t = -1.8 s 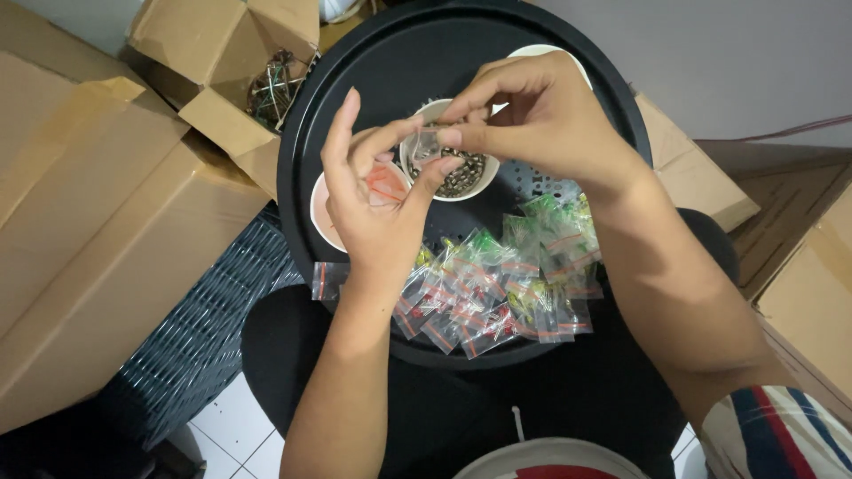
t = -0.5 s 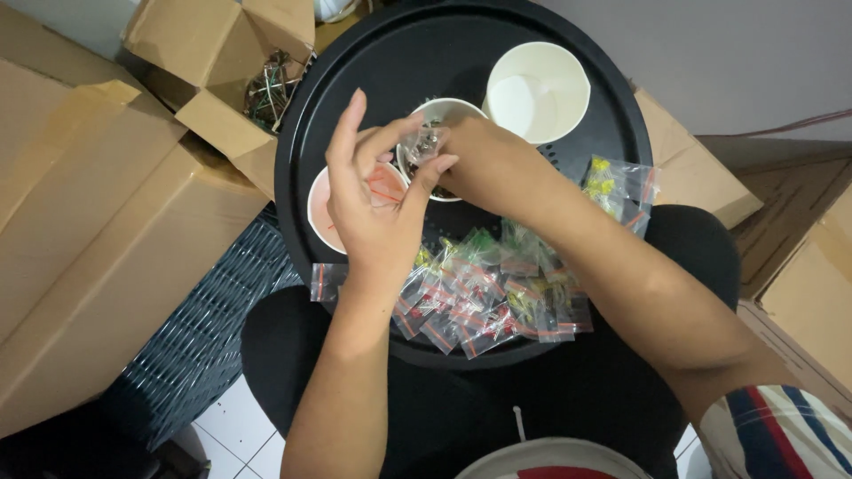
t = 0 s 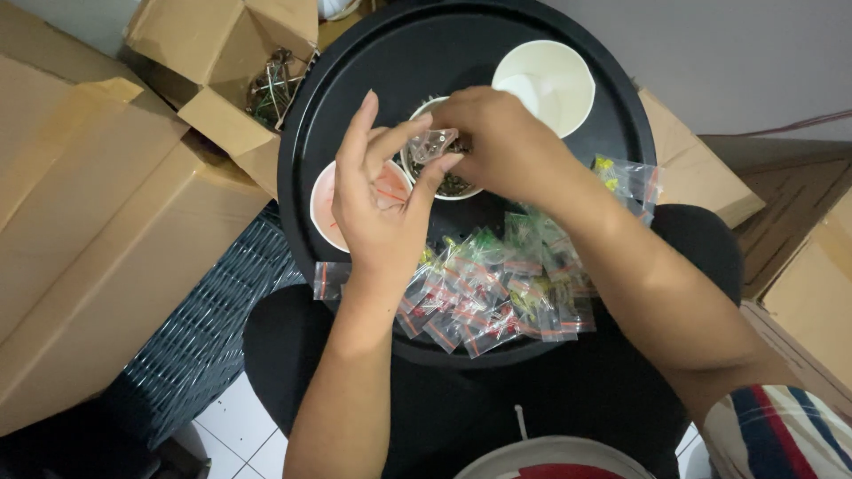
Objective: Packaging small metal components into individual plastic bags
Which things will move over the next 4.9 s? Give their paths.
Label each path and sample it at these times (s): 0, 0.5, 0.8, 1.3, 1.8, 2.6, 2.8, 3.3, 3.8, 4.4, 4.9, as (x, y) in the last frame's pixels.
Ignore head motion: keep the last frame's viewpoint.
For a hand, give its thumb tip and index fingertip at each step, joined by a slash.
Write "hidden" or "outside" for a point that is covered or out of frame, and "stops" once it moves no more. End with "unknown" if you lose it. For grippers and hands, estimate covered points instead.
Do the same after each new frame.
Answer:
small silver metal component: hidden hidden hidden hidden hidden hidden hidden (461, 104) (441, 124) (439, 125) hidden
left hand: (452, 155)/(371, 102) (457, 158)/(362, 99) (457, 158)/(362, 100) (451, 155)/(362, 100) (454, 157)/(386, 110) (457, 157)/(388, 108) (455, 159)/(385, 109) (459, 158)/(393, 108) (456, 159)/(390, 109) (455, 157)/(391, 109) (411, 154)/(347, 93)
right hand: (455, 155)/(421, 130) (442, 120)/(446, 116) (445, 129)/(451, 121) (447, 111)/(450, 109) (464, 156)/(475, 164) (461, 156)/(480, 165) (454, 132)/(453, 129) (458, 122)/(470, 102) (454, 133)/(450, 127) (443, 138)/(447, 136) (449, 141)/(422, 123)

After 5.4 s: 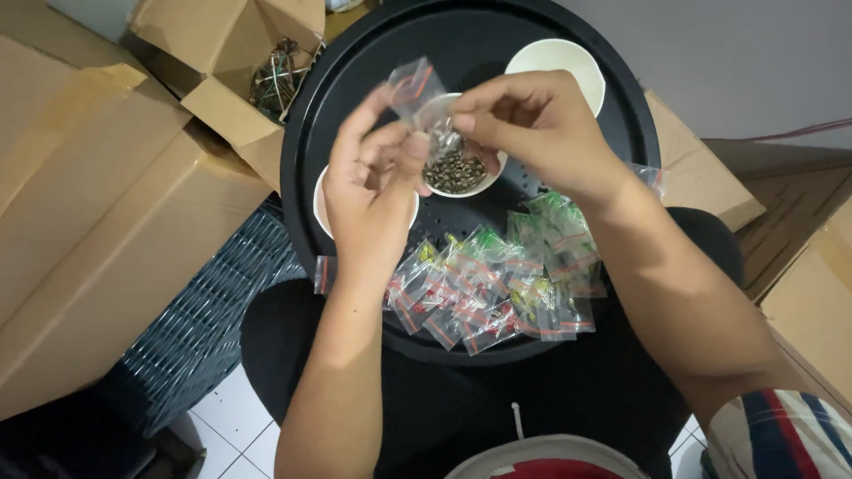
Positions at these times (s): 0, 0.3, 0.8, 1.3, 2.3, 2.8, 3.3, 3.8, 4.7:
small clear zip bag: (426, 104) (423, 111) (443, 126) (435, 146) (452, 152) (444, 214) (445, 240) stops
left hand: (422, 141)/(387, 89) (437, 144)/(411, 110) (434, 142)/(413, 114) (427, 140)/(416, 109) (452, 161)/(445, 140) (408, 153)/(422, 145) (396, 151)/(412, 146) (346, 144)/(362, 147) (362, 167)/(368, 180)
right hand: (456, 126)/(449, 116) (452, 133)/(451, 136) (466, 121)/(458, 119) (463, 138)/(450, 142) (466, 155)/(466, 138) (466, 219)/(452, 207) (457, 237)/(459, 240) (425, 202)/(427, 187) (396, 187)/(420, 197)

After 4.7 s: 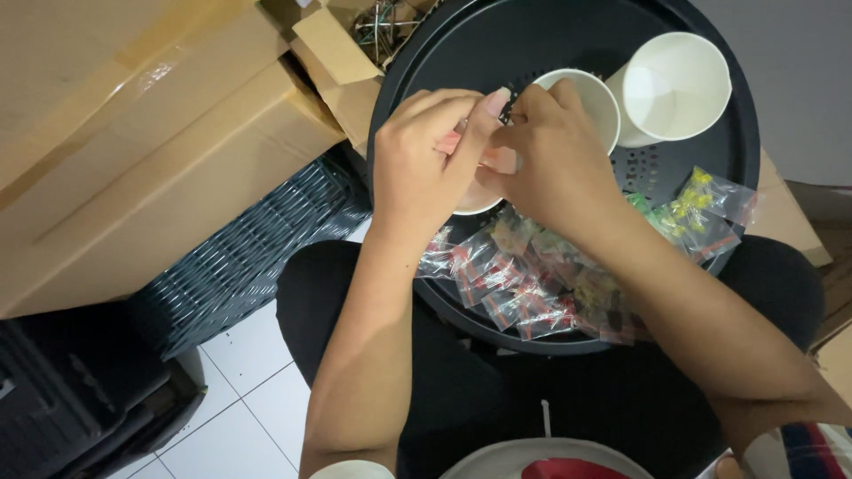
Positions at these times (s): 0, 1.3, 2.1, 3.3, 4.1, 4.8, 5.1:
small clear zip bag: (495, 158) (598, 112) (592, 102) (598, 119) (593, 121) (588, 135) (587, 122)
left hand: (504, 105)/(490, 127) (575, 107)/(577, 97) (582, 106)/(559, 56) (590, 124)/(595, 97) (595, 124)/(601, 95) (594, 117)/(586, 116) (593, 135)/(587, 96)
right hand: (487, 151)/(509, 166) (612, 117)/(616, 84) (620, 100)/(620, 97) (601, 131)/(605, 102) (609, 118)/(602, 110) (602, 124)/(593, 109) (609, 113)/(604, 110)

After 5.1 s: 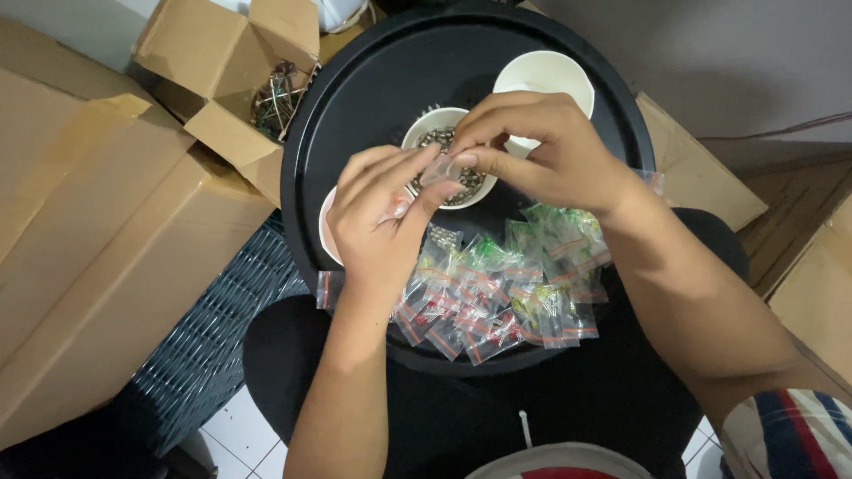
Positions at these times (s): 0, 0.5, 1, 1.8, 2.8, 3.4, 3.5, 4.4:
small clear zip bag: (443, 170) (442, 170) (435, 180) (436, 172) (419, 160) (420, 162) (426, 164) (436, 168)
left hand: (456, 179)/(435, 149) (456, 180)/(424, 148) (470, 192)/(437, 150) (459, 185)/(426, 145) (439, 174)/(385, 122) (445, 175)/(410, 136) (453, 182)/(415, 142) (466, 186)/(433, 143)
right hand: (457, 160)/(455, 157) (454, 164)/(448, 150) (453, 176)/(442, 160) (453, 172)/(445, 154) (453, 177)/(466, 179) (437, 170)/(450, 171) (450, 152)/(446, 144) (463, 161)/(454, 143)

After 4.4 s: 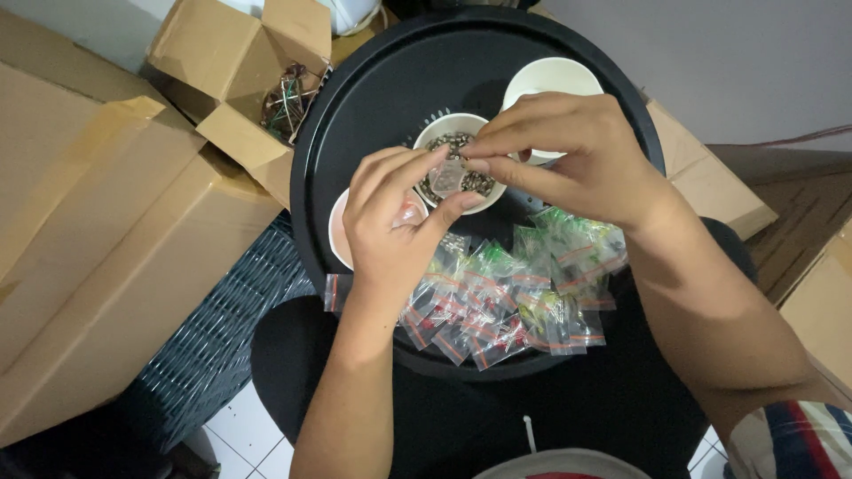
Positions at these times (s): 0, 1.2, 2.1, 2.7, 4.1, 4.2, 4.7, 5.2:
left hand: (476, 194)/(445, 151) (463, 184)/(416, 128) (461, 184)/(433, 148) (474, 192)/(433, 138) (466, 188)/(431, 139) (464, 186)/(432, 146) stops
right hand: (475, 169)/(466, 152) (473, 142)/(458, 136) (463, 176)/(479, 181) (465, 162)/(467, 141) (464, 128)/(456, 119) (452, 156)/(439, 146) (463, 181)/(470, 186) (462, 169)/(462, 175)

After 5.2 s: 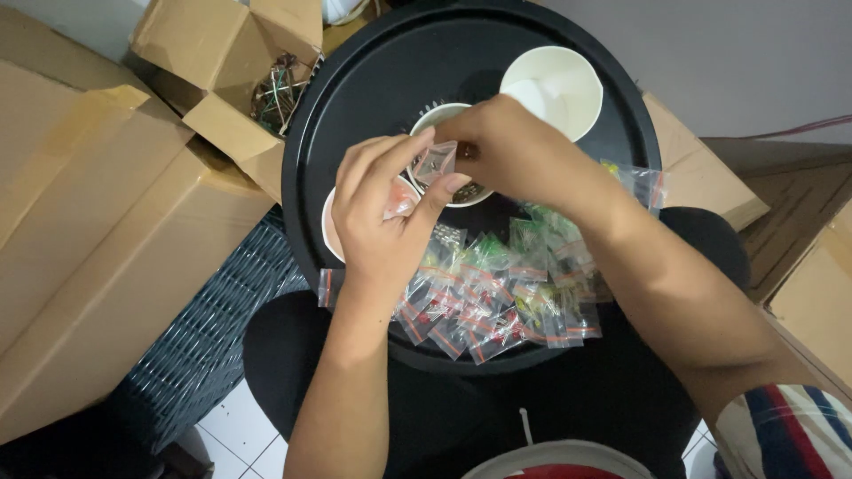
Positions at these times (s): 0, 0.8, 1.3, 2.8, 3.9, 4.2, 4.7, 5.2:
left hand: (458, 176)/(428, 136) (467, 180)/(423, 136) (470, 183)/(427, 136) (464, 176)/(426, 134) (468, 177)/(426, 129) (474, 183)/(434, 138) stops
right hand: (458, 159)/(458, 166) (458, 152)/(464, 144) (455, 156)/(459, 145) (452, 169)/(459, 171) (473, 117)/(477, 95) (472, 144)/(479, 125) (458, 164)/(458, 136) (459, 158)/(462, 139)

